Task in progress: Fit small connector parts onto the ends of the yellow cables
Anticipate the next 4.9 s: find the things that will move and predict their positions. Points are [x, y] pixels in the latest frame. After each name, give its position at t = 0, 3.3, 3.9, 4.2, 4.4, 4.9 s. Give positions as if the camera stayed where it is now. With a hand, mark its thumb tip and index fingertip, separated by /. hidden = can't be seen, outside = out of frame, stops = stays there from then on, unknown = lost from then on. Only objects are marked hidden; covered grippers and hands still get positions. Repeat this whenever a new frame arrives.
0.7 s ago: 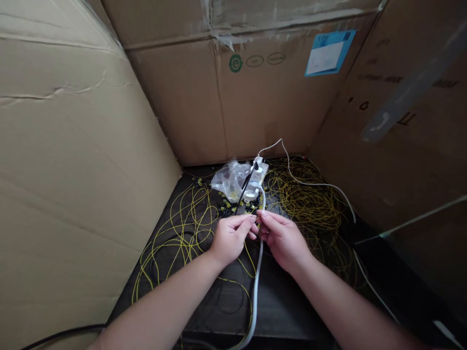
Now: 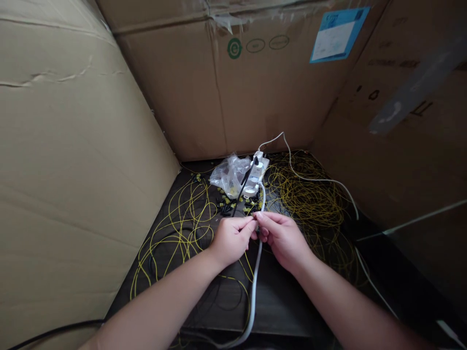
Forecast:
thin yellow cable: [249, 264] [237, 262] [235, 258] [236, 259] stops
left hand: [259, 221]/[260, 237] [238, 207]/[238, 210] stops
right hand: [259, 215]/[256, 224] [250, 191]/[249, 186] [253, 225]/[249, 229] [253, 227]/[248, 230] [251, 229]/[246, 230] [248, 226]/[249, 228]

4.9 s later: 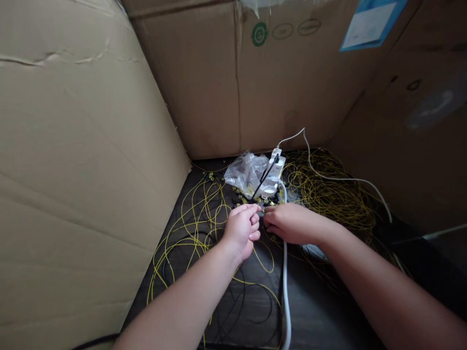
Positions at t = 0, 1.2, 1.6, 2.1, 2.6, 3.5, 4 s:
right hand: [271, 228]/[272, 230] [268, 201]/[258, 199] [263, 198]/[259, 200] [264, 199]/[261, 202] [266, 199]/[268, 205] [262, 201]/[262, 205] [262, 200]/[260, 205]

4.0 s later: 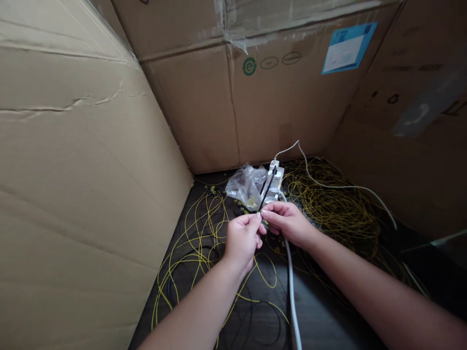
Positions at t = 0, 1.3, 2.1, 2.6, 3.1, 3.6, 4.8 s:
right hand: [263, 213]/[262, 217] [266, 210]/[267, 218] [264, 212]/[264, 217] [268, 209]/[262, 210] [271, 208]/[268, 201] [266, 212]/[264, 204] [264, 215]/[259, 209]

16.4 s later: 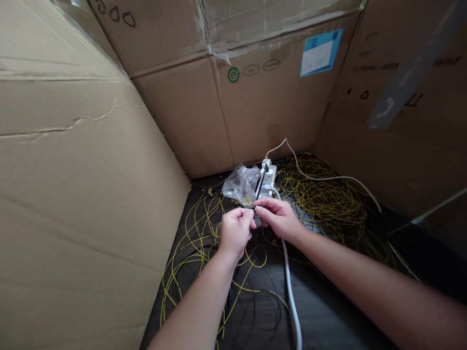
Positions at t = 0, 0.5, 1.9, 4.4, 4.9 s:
thin yellow cable: [255, 265] [255, 264] [256, 266] [282, 157] [292, 163]
left hand: [254, 210]/[255, 220] [253, 211]/[255, 220] [252, 207]/[254, 211] [188, 251]/[191, 245] [174, 277]/[173, 274]
right hand: [256, 210]/[253, 206] [257, 207]/[254, 205] [257, 211]/[255, 213] [377, 44]/[414, 41] [393, 35]/[404, 46]

